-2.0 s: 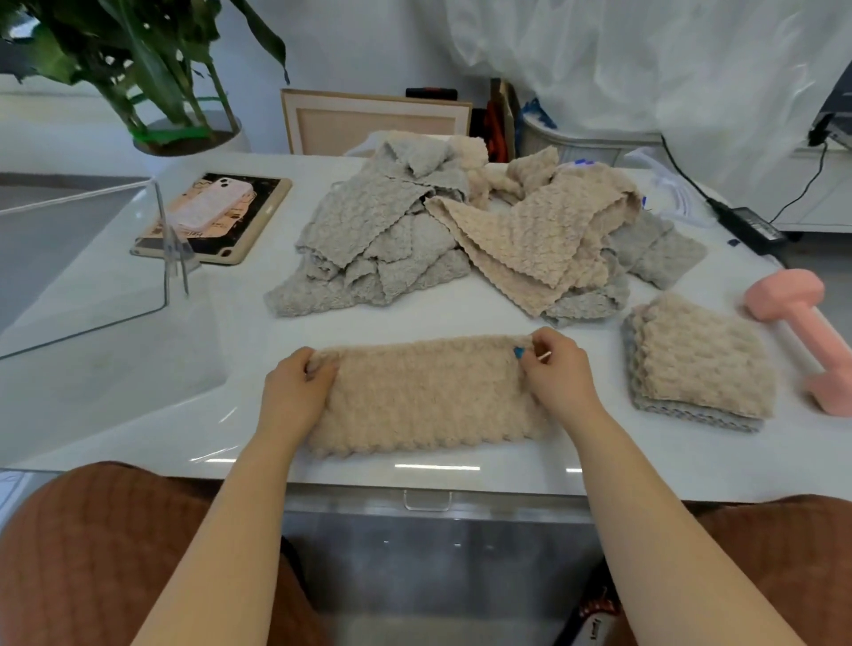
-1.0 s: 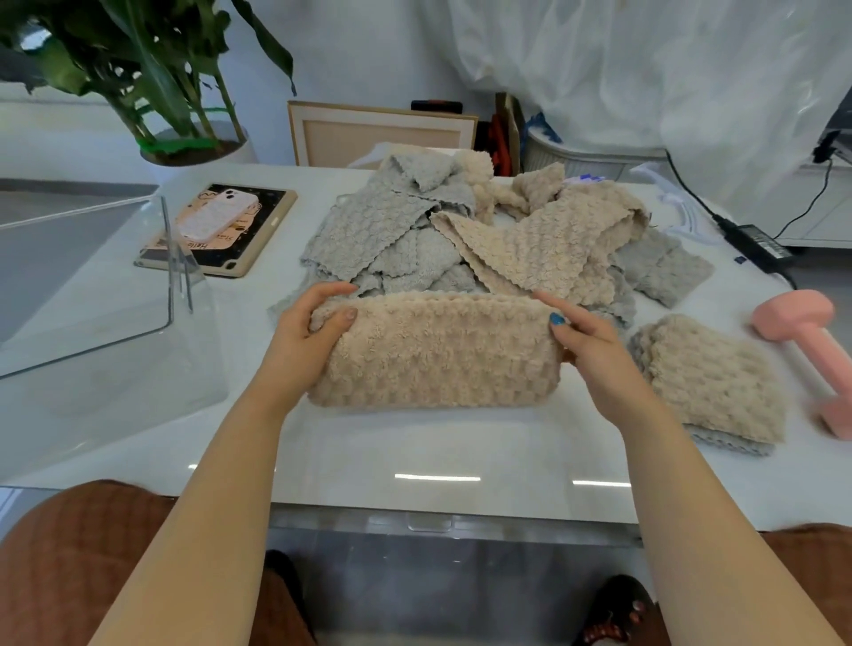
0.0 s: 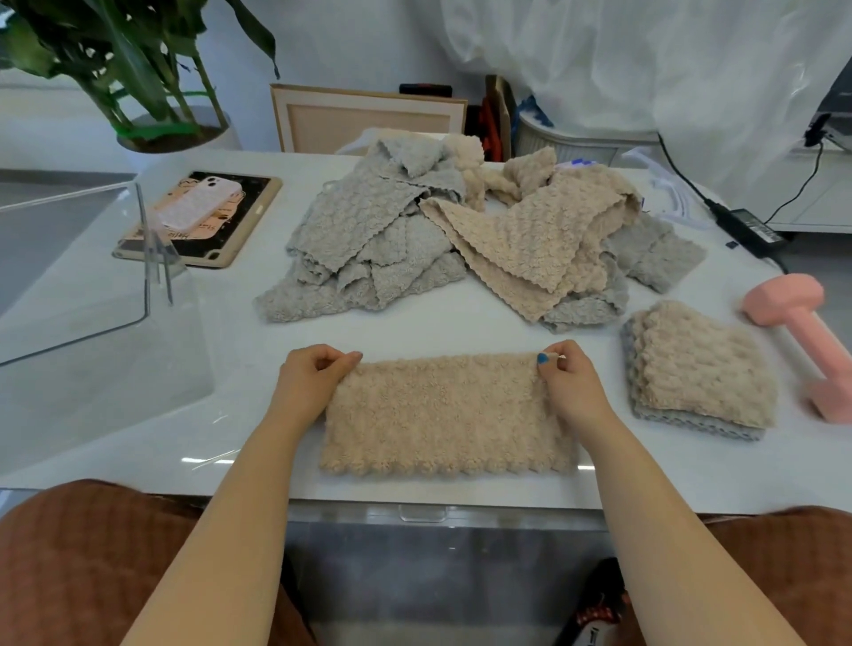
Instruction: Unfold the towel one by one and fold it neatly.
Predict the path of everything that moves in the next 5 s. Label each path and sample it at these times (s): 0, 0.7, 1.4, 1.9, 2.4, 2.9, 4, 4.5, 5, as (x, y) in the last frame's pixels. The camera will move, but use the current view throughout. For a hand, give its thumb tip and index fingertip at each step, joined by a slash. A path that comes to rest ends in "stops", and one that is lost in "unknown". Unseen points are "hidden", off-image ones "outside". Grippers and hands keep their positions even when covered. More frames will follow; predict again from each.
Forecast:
beige textured towel: (449, 413) (461, 410) (409, 414) (393, 420) (373, 431) (467, 335) (490, 382) (554, 363) (551, 363)
left hand: (361, 354)/(355, 369) (385, 350)/(363, 322) (369, 404)/(381, 395) (348, 434)/(333, 398) (317, 443)/(309, 451) (417, 351)/(424, 321) (469, 387)/(459, 367) (540, 361)/(526, 338) (542, 276)/(532, 262)
right hand: (547, 358)/(540, 360) (537, 364)/(549, 349) (440, 356)/(418, 345) (391, 354)/(386, 352) (336, 383)/(340, 359) (510, 334)/(505, 323) (518, 392)/(501, 370) (601, 378)/(582, 345) (592, 379)/(580, 348)

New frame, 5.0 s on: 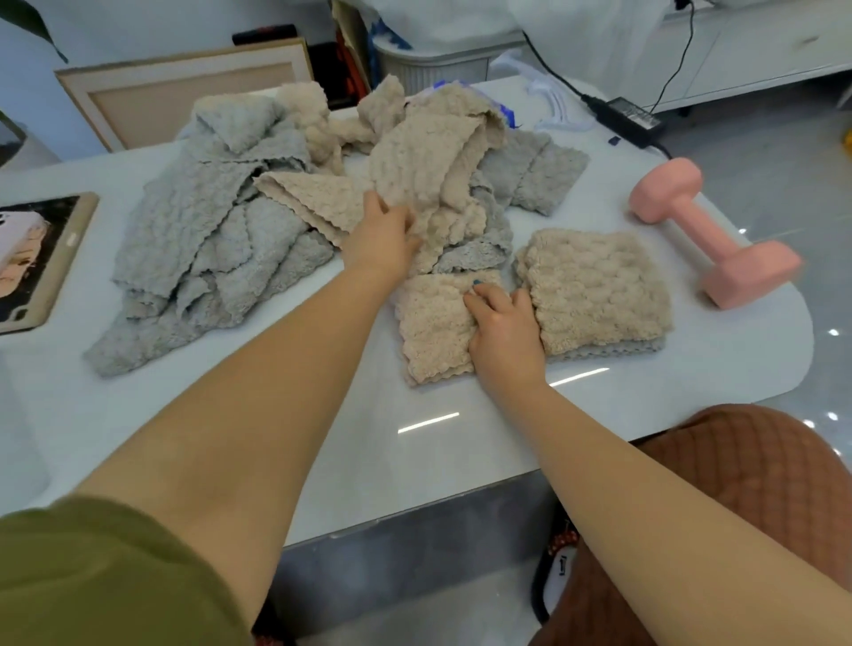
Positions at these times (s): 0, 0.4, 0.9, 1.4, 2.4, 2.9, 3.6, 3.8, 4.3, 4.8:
beige textured towel: (399, 180) (370, 250) (301, 350) (234, 398) (256, 447) (270, 426) (268, 431) (275, 425) (275, 424) (211, 337)
left hand: (412, 234)/(398, 219) (272, 309)/(273, 316) (201, 469)/(212, 434) (139, 517)/(117, 470) (106, 458)/(91, 500) (157, 423)/(153, 390) (161, 435)/(143, 421) (182, 417)/(170, 392) (175, 404)/(156, 406) (82, 396)/(45, 378)
right hand: (489, 333)/(471, 302) (491, 330)/(474, 300) (413, 369)/(425, 333) (358, 402)/(318, 354) (362, 355)/(351, 368) (340, 343)/(332, 342) (348, 352)/(344, 354) (360, 341)/(349, 342) (365, 334)/(348, 338) (352, 316)/(315, 315)

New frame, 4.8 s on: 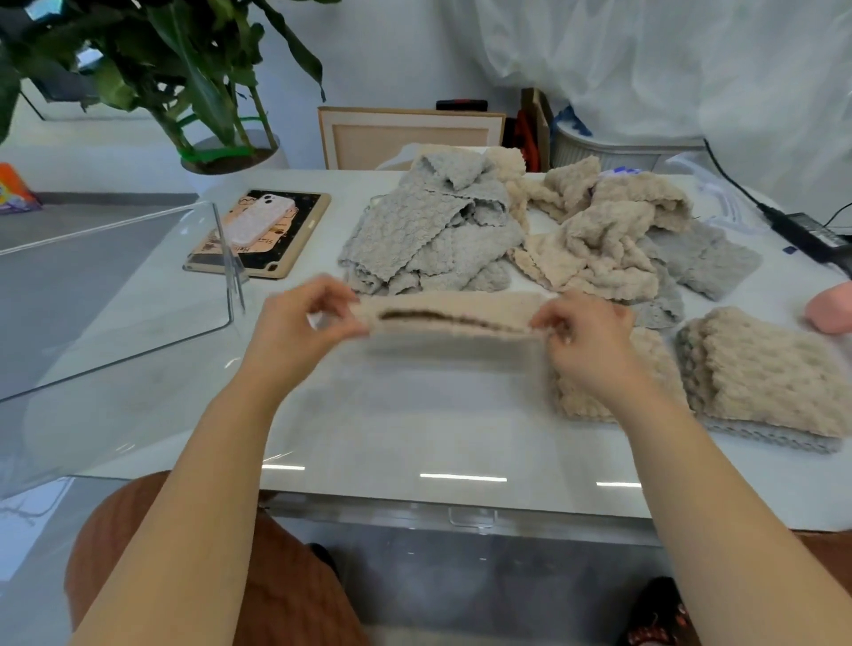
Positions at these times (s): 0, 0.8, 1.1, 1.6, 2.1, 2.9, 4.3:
beige textured towel: (450, 317) (442, 386) (443, 390) (445, 398) (482, 390) (471, 392) (646, 355)
left hand: (370, 330)/(357, 310) (427, 435)/(422, 411) (414, 431)/(416, 427) (390, 412)/(325, 392) (459, 407)/(480, 361) (385, 398)/(405, 387) (600, 345)/(575, 351)
right hand: (558, 332)/(528, 323) (497, 425)/(489, 409) (516, 415)/(511, 416) (513, 432)/(519, 418) (526, 322)/(514, 353) (537, 386)/(533, 390) (680, 381)/(669, 334)

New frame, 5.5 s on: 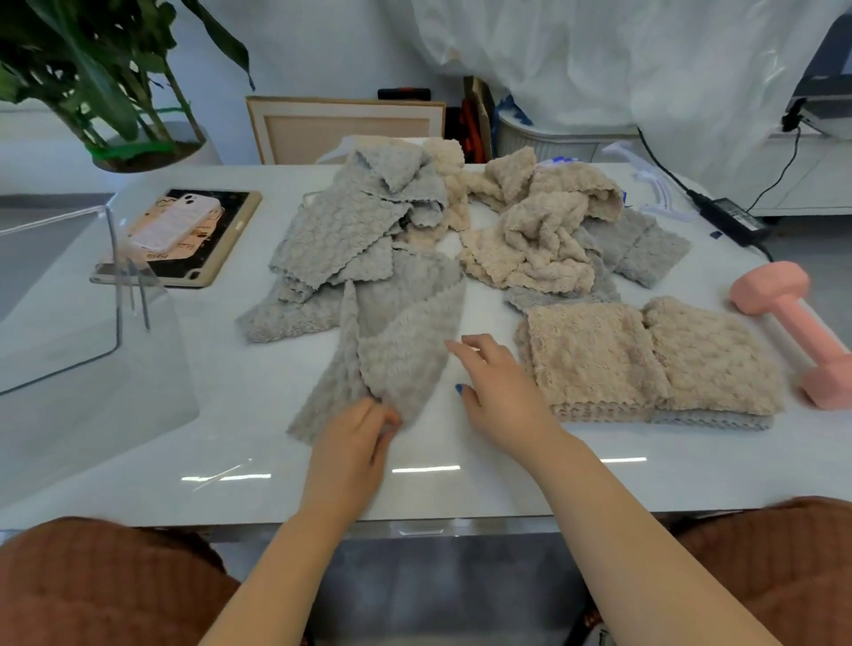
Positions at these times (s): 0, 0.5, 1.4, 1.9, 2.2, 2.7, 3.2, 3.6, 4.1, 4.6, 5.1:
grey textured towel: (386, 340) (383, 372) (406, 408) (401, 463) (406, 461) (408, 460) (396, 419) (391, 415) (421, 451) (405, 439) (405, 422)
left hand: (393, 427)/(396, 423) (426, 479)/(425, 416) (322, 463)/(319, 460) (320, 453)/(305, 429) (286, 405)/(278, 441) (313, 418)/(273, 429) (326, 351)/(290, 327) (466, 529)/(449, 484) (404, 458)/(414, 471) (351, 410)/(341, 390) (377, 401)/(350, 388)
right hand: (471, 382)/(446, 341) (451, 366)/(426, 356) (498, 446)/(508, 450) (467, 425)/(504, 419) (495, 438)/(510, 428) (515, 426)/(514, 421) (487, 413)/(482, 400) (502, 404)/(494, 405) (542, 460)/(500, 439) (415, 376)/(397, 371) (450, 363)/(414, 351)

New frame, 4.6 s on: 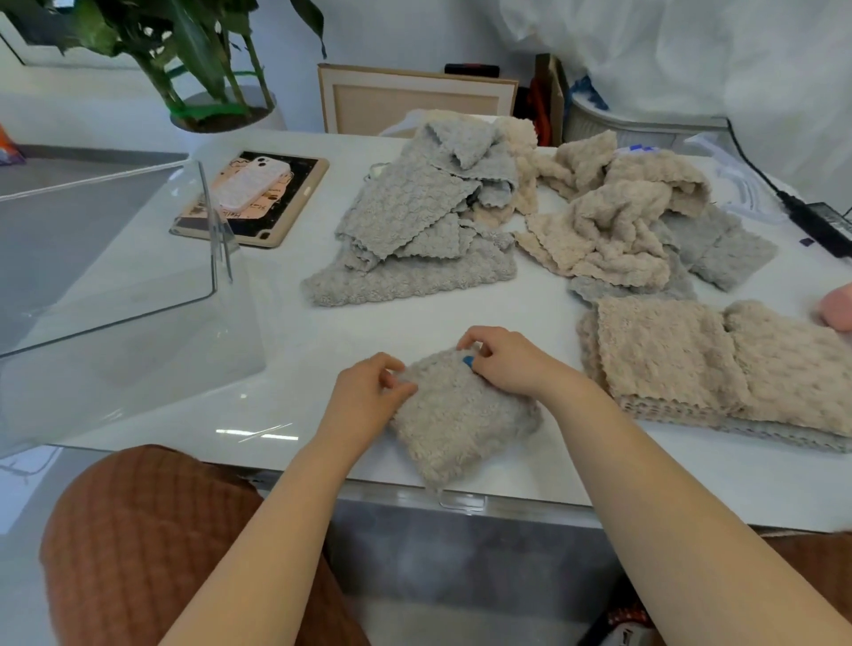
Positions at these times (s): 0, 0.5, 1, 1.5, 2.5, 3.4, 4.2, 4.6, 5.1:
grey textured towel: (462, 416) (468, 398) (520, 353) (519, 340) (528, 342) (545, 339) stops
grey textured towel: (406, 277) (406, 277) (406, 277) (406, 277) (404, 277) (411, 330) (362, 391) (367, 426) (369, 429)
left hand: (413, 380)/(404, 361) (442, 374)/(417, 359) (467, 370)/(467, 340) (479, 315)/(473, 309) (347, 288)/(290, 282) (326, 402)/(352, 385) (265, 446)/(291, 446) (279, 414)/(297, 401) (262, 389)/(251, 414)
right hand: (478, 355)/(458, 348) (517, 346)/(480, 330) (593, 381)/(557, 376) (560, 339)/(547, 307) (564, 380)/(568, 327) (495, 404)/(480, 387) (440, 406)/(431, 404) (423, 430)/(450, 426) (466, 365)/(456, 370)

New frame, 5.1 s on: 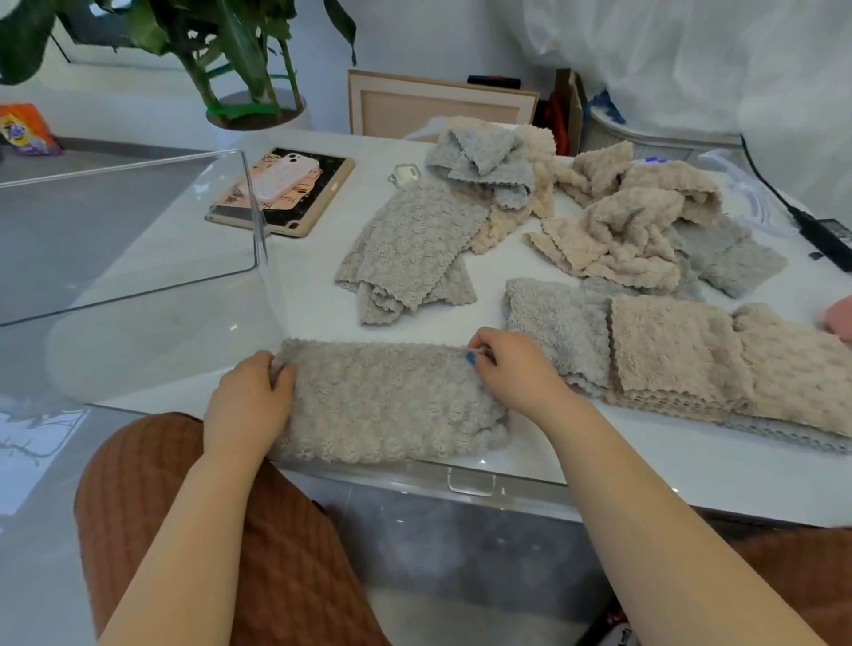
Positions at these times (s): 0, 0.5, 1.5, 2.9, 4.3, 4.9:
grey textured towel: (389, 402) (389, 408) (387, 396) (460, 388) (561, 320) (559, 321)
left hand: (289, 361)/(278, 383) (326, 363)/(308, 364) (245, 386)/(270, 382) (428, 350)/(412, 366) (536, 296)/(497, 307) (392, 318)/(389, 314)
right hand: (482, 350)/(472, 354) (482, 361)/(465, 361) (504, 380)/(474, 379) (491, 391)/(508, 372) (589, 328)/(607, 308) (503, 375)/(493, 366)

